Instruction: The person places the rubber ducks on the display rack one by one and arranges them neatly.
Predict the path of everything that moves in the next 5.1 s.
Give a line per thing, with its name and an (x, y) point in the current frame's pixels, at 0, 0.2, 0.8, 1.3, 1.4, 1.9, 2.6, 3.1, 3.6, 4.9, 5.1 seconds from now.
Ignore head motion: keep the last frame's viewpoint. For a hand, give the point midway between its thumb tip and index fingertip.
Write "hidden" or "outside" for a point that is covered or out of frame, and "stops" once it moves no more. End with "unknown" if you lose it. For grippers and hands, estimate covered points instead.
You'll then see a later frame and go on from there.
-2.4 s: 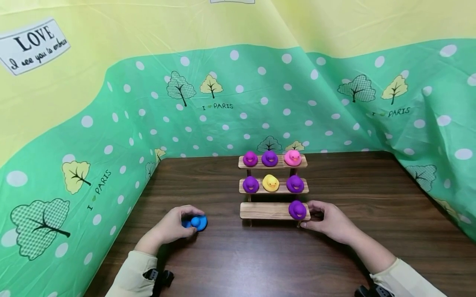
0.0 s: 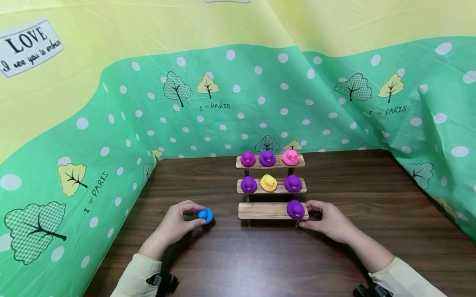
blue rubber duck: (206, 216) (210, 213) (231, 209) (251, 208) (254, 209) (264, 210) (273, 210) stops
left hand: (212, 217) (218, 215) (238, 211) (258, 210) (262, 210) (273, 211) (284, 212) (284, 212) (284, 212) (214, 212) (201, 216)

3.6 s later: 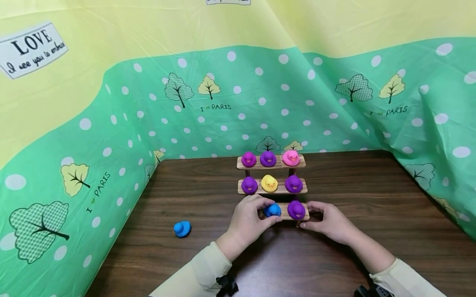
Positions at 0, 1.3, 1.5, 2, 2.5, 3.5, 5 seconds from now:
blue rubber duck: (182, 229) (182, 229) (182, 229) (182, 229) (183, 225) (187, 222) (204, 214)
left hand: (285, 213) (215, 212) (202, 216) (191, 228) (191, 227) (194, 224) (213, 214)

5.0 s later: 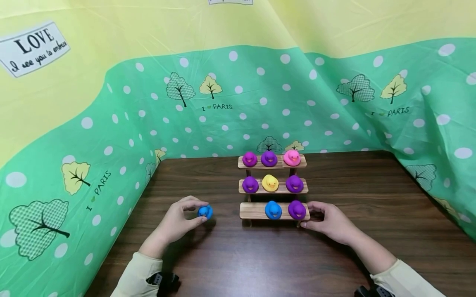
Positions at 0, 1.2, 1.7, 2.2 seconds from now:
blue rubber duck: (205, 213) (245, 209) (250, 210) hidden
left hand: (214, 213) (255, 209) (259, 211) unknown

